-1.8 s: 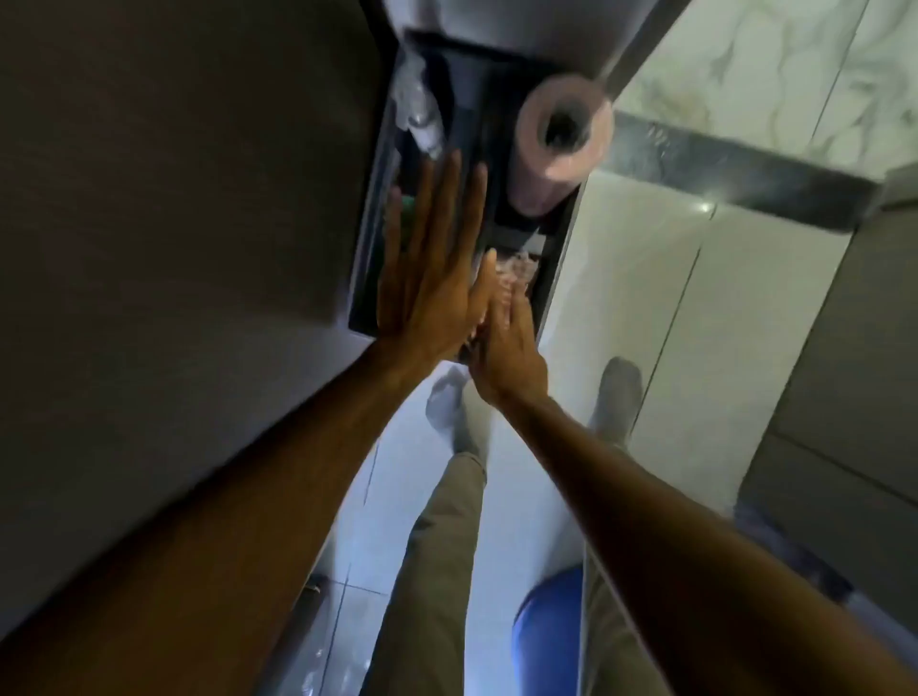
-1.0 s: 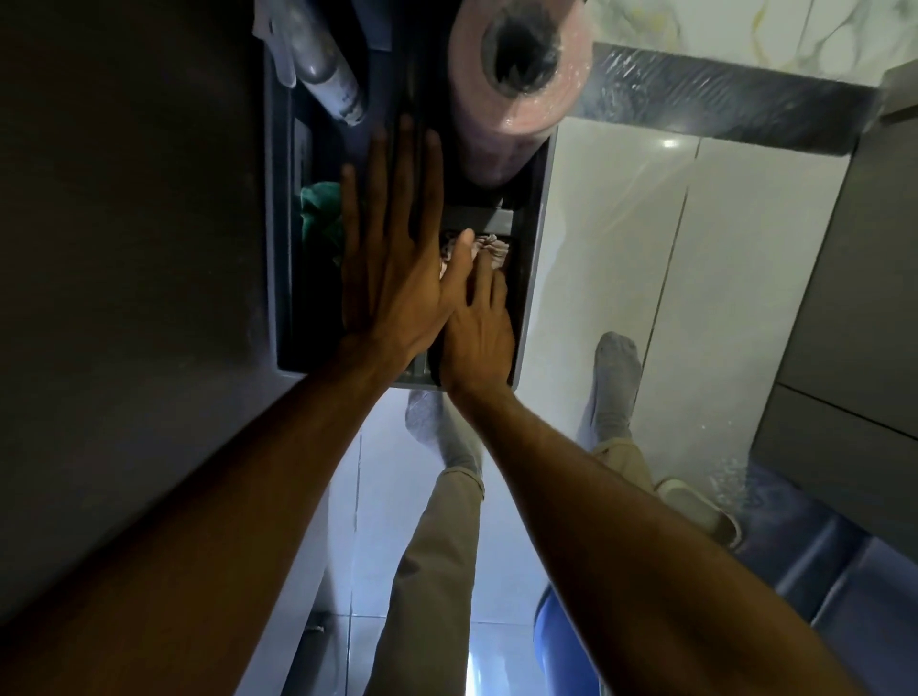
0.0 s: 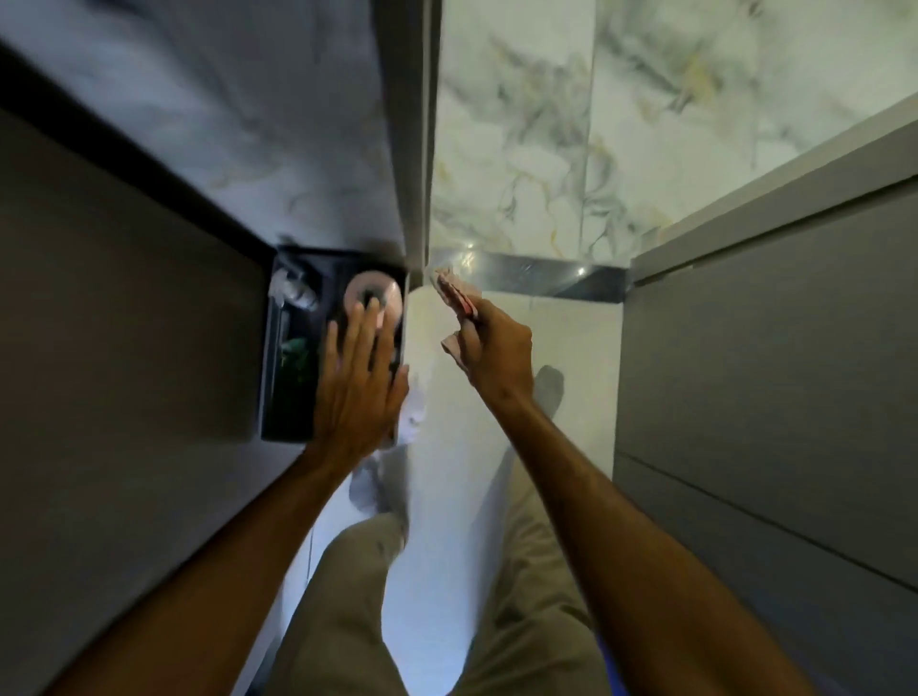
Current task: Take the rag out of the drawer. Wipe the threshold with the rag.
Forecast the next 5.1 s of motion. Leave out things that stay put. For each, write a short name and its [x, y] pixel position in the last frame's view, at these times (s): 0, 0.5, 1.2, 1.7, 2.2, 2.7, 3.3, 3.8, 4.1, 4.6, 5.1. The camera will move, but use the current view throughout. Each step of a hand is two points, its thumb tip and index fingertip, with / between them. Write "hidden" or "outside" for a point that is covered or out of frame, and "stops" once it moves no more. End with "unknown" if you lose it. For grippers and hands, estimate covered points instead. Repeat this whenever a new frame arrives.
pink and white rag: [456, 306] [524, 240] [466, 272] [456, 262] [449, 273] [461, 269] [462, 273] [468, 268] [474, 289] [503, 282] [521, 283]
left hand: [401, 362]/[378, 312] [519, 316]/[497, 292] [468, 327]/[452, 309] [464, 326]/[447, 310] [461, 326]/[441, 310] [463, 327]/[441, 310] [463, 326]/[441, 310] [463, 326]/[442, 309] [464, 325]/[443, 309] [476, 328]/[454, 311] [490, 328]/[472, 307]
right hand: [470, 320]/[461, 305] [526, 245]/[524, 242] [457, 279]/[460, 260] [445, 271]/[450, 249] [443, 291]/[440, 269] [454, 283]/[454, 260] [456, 280]/[454, 262] [457, 274]/[460, 253] [471, 298]/[470, 278] [498, 294]/[496, 271] [511, 292]/[517, 270]

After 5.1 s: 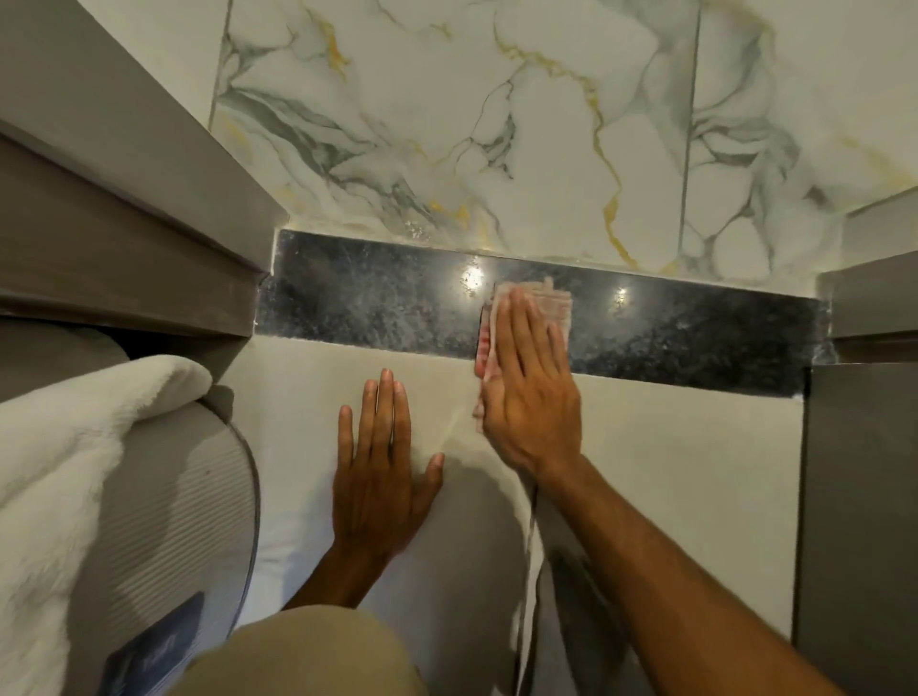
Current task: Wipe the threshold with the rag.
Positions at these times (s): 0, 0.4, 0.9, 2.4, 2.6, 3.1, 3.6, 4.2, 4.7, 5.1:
pink and white rag: [524, 332] [550, 341] [596, 341] [639, 329] [468, 307] [350, 302] [310, 313] [351, 341] [387, 380] hidden
left hand: [437, 447]/[390, 388] [442, 444]/[399, 387] [451, 452]/[416, 391] [468, 449]/[445, 385] [427, 448]/[394, 391] [357, 462]/[302, 417] [358, 465]/[301, 424] [352, 469]/[301, 424] [310, 572]/[258, 463] unknown
right hand: [494, 354]/[511, 294] [526, 361]/[544, 304] [566, 358]/[590, 301] [589, 329]/[624, 281] [454, 350]/[463, 290] [328, 346]/[327, 282] [306, 373]/[298, 309] [354, 381]/[332, 331] [360, 377]/[398, 312] unknown

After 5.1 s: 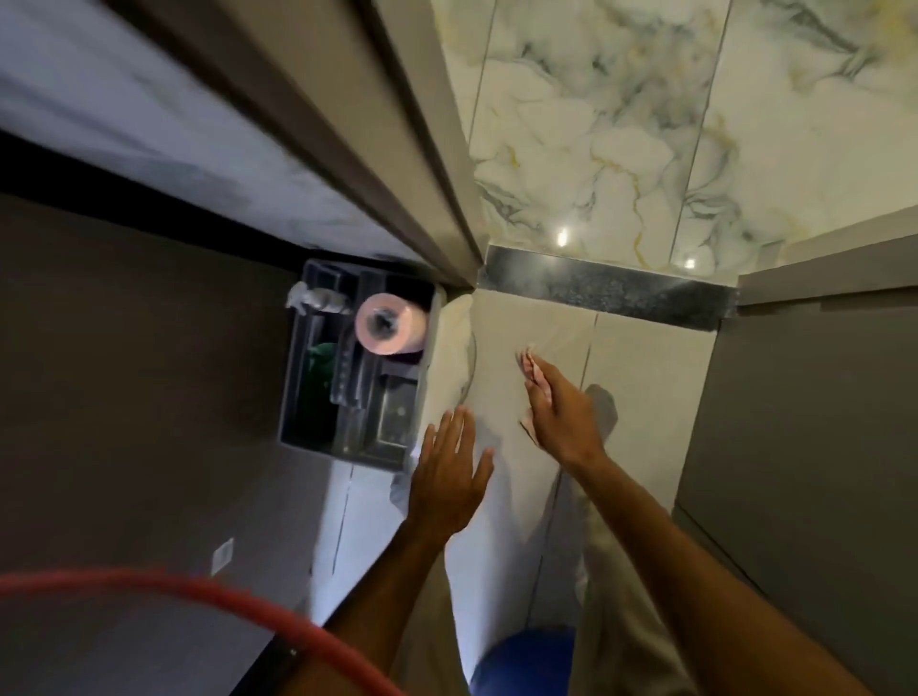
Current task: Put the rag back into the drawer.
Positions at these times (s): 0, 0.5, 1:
pink and white rag: [534, 385] [365, 411] [403, 401]
left hand: [487, 449]/[467, 409] [338, 382]/[323, 345] [377, 384]/[357, 346]
right hand: [528, 380]/[529, 354] [358, 429]/[361, 415] [370, 427]/[390, 391]

